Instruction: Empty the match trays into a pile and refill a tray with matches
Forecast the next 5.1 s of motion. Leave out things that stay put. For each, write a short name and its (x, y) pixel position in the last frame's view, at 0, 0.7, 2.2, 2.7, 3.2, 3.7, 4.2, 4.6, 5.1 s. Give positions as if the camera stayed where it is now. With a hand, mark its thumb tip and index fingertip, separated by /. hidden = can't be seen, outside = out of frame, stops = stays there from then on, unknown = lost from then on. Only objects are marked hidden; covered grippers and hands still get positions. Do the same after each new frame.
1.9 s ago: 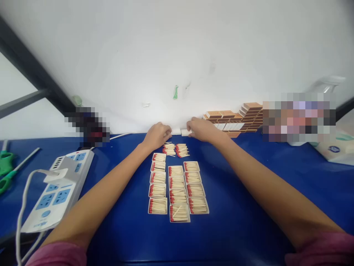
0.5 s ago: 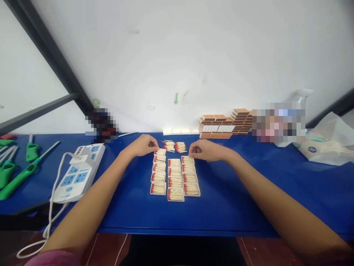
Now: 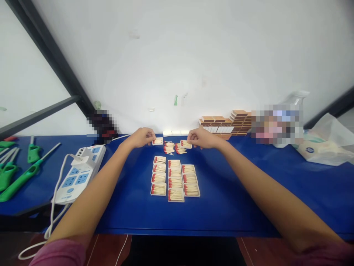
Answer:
white match tray: (158, 141) (168, 138) (159, 130) (147, 137) (148, 138) (148, 137) (150, 134) stops
white match tray: (186, 144) (180, 139) (182, 137) (181, 155) (183, 157) (165, 136) (156, 134) (157, 134) (159, 132)
left hand: (156, 139)/(154, 141) (165, 136)/(166, 135) (159, 124)/(158, 130) (149, 135)/(146, 135) (147, 144)/(149, 140) (146, 140)/(148, 138) (147, 136)/(150, 136) (150, 136)/(152, 136) (154, 135)/(153, 135)
right hand: (187, 144)/(190, 143) (180, 140)/(181, 138) (182, 131)/(182, 135) (182, 156)/(180, 149) (185, 163)/(186, 153) (165, 139)/(166, 137) (158, 136)/(157, 137) (158, 136)/(158, 134) (186, 134)/(187, 137)

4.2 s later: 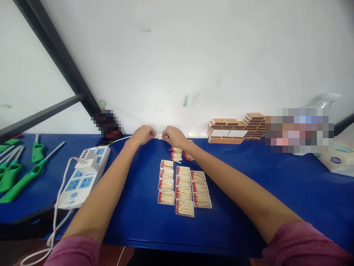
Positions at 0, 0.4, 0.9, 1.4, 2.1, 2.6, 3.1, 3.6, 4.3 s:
white match tray: (166, 165) (166, 165) (166, 165) (166, 165) (167, 164) (163, 153) (171, 136) (176, 139) (176, 145)
white match tray: (198, 176) (198, 176) (198, 176) (198, 176) (199, 174) (202, 155) (190, 140) (189, 141) (189, 144)
left hand: (153, 137)/(156, 138) (156, 138)/(159, 138) (160, 137)/(159, 136) (170, 156)/(168, 156) (166, 163)/(165, 164) (164, 151)/(160, 154) (170, 133)/(171, 134) (175, 138)/(177, 137) (177, 149)/(174, 147)
right hand: (164, 138)/(163, 139) (164, 138)/(165, 136) (196, 138)/(196, 140) (198, 169)/(201, 169) (201, 171)/(204, 172) (203, 155)/(209, 155) (188, 137)/(194, 138) (191, 140)/(193, 138) (189, 148)/(189, 143)

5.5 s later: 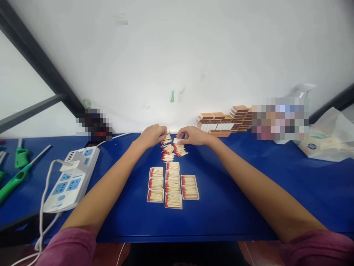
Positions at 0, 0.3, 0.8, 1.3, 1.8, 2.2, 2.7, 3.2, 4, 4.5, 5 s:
white match tray: (166, 139) (167, 140) (167, 142) (166, 139) (166, 132) (168, 135) (168, 135) (166, 135) (168, 142) (163, 134) (167, 125)
white match tray: (178, 140) (178, 140) (179, 141) (179, 141) (178, 141) (179, 142) (179, 142) (179, 142) (178, 141) (174, 133) (178, 127)
left hand: (165, 136)/(165, 137) (170, 140)/(170, 136) (168, 146)/(167, 139) (164, 138)/(163, 139) (163, 133)/(168, 129) (166, 134)/(172, 131) (169, 132)/(171, 127) (165, 129)/(170, 133) (170, 145)/(170, 140) (165, 129)/(164, 135) (168, 121)/(166, 122)
right hand: (178, 144)/(178, 140) (178, 144)/(178, 140) (178, 144)/(178, 140) (178, 144)/(178, 140) (178, 145)/(178, 140) (170, 134)/(177, 139) (170, 133)/(174, 139) (169, 134)/(171, 138) (177, 145)/(176, 140) (179, 135)/(177, 136) (179, 123)/(177, 124)

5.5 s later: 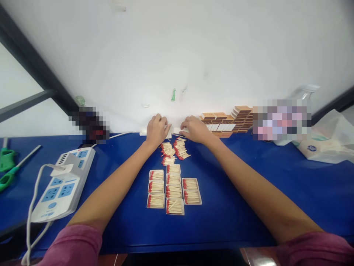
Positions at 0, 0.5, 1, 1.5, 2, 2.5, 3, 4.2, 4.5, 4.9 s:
white match tray: (168, 134) (168, 136) (169, 132) (174, 130) (180, 129) (181, 129) (177, 130) hidden hidden hidden
white match tray: (178, 131) (179, 129) (180, 125) (185, 129) (187, 128) (188, 128) (187, 130) hidden hidden hidden
white match tray: (190, 184) (190, 184) (190, 184) (190, 184) (190, 184) (190, 184) (190, 184) (172, 138) stops
white match tray: (192, 197) (192, 197) (192, 197) (192, 197) (192, 197) (192, 197) (192, 197) (174, 133) stops
left hand: (170, 124)/(167, 124) (169, 143)/(166, 140) (170, 135)/(170, 136) (173, 129)/(174, 131) (178, 130)/(180, 132) (180, 131)/(180, 130) (175, 180)/(170, 169) (172, 137)/(171, 139) (171, 139)/(170, 141) (173, 143)/(172, 143)
right hand: (181, 131)/(182, 130) (182, 131)/(181, 132) (186, 126)/(184, 128) (192, 130)/(191, 131) (193, 129)/(191, 130) (192, 130)/(189, 127) (201, 213)/(189, 180) (173, 131)/(172, 136) (172, 134)/(171, 137) (171, 137)/(168, 136)

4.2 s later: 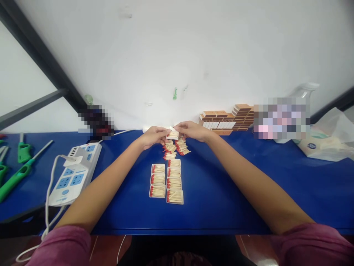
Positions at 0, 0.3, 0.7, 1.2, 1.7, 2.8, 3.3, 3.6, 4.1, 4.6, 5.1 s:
white match tray: (173, 134) (171, 134) (172, 135) (170, 137) (169, 136) (167, 135) (168, 142) (167, 141) (165, 134) (159, 126) (157, 138)
white match tray: (175, 130) (173, 132) (173, 132) (172, 131) (174, 131) (178, 136) (178, 137) (179, 135) (179, 129) (179, 128) (166, 139)
left hand: (173, 133)/(172, 135) (172, 135)/(171, 137) (173, 138)/(173, 139) (173, 137)/(172, 138) (172, 137)/(173, 138) (167, 136)/(167, 133) (169, 142)/(170, 141) (169, 143)/(170, 139) (168, 133)/(166, 132) (157, 119)/(158, 129) (155, 134)/(152, 134)
right hand: (173, 128)/(172, 133) (173, 131)/(172, 134) (171, 133)/(169, 133) (172, 127)/(168, 129) (172, 129)/(170, 128) (180, 140)/(178, 137) (180, 141)/(179, 137) (180, 140)/(178, 135) (181, 132)/(178, 129) (177, 124)/(177, 125) (165, 132)/(164, 134)

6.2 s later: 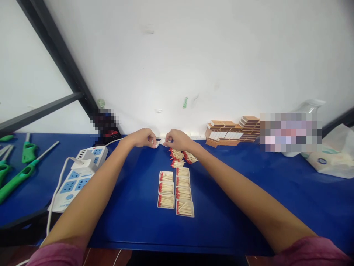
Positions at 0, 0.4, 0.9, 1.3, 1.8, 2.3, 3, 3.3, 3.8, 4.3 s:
white match tray: (157, 143) (160, 134) (168, 133) (170, 134) (172, 132) (178, 132) (178, 132) (178, 132) (178, 132) hidden
white match tray: (165, 142) (173, 133) (175, 134) (176, 134) (181, 133) (188, 132) (188, 132) (188, 132) (188, 132) hidden
white match tray: (183, 172) (183, 172) (183, 172) (183, 172) (183, 172) (183, 172) (182, 170) (185, 171) (188, 164) (180, 140)
left hand: (155, 147)/(155, 146) (158, 133)/(159, 134) (166, 135)/(168, 136) (167, 136)/(169, 137) (170, 136)/(170, 137) (165, 108)/(163, 110) (179, 161)/(173, 165) (180, 166)/(175, 169) (185, 159)/(181, 166) (180, 137)/(176, 141)
right hand: (164, 145)/(167, 143) (175, 131)/(175, 132) (178, 135)/(178, 136) (179, 135)/(177, 136) (183, 131)/(183, 133) (191, 120)/(190, 123) (190, 175)/(187, 168) (190, 168)/(192, 171) (193, 160)/(194, 163) (185, 137)/(184, 139)

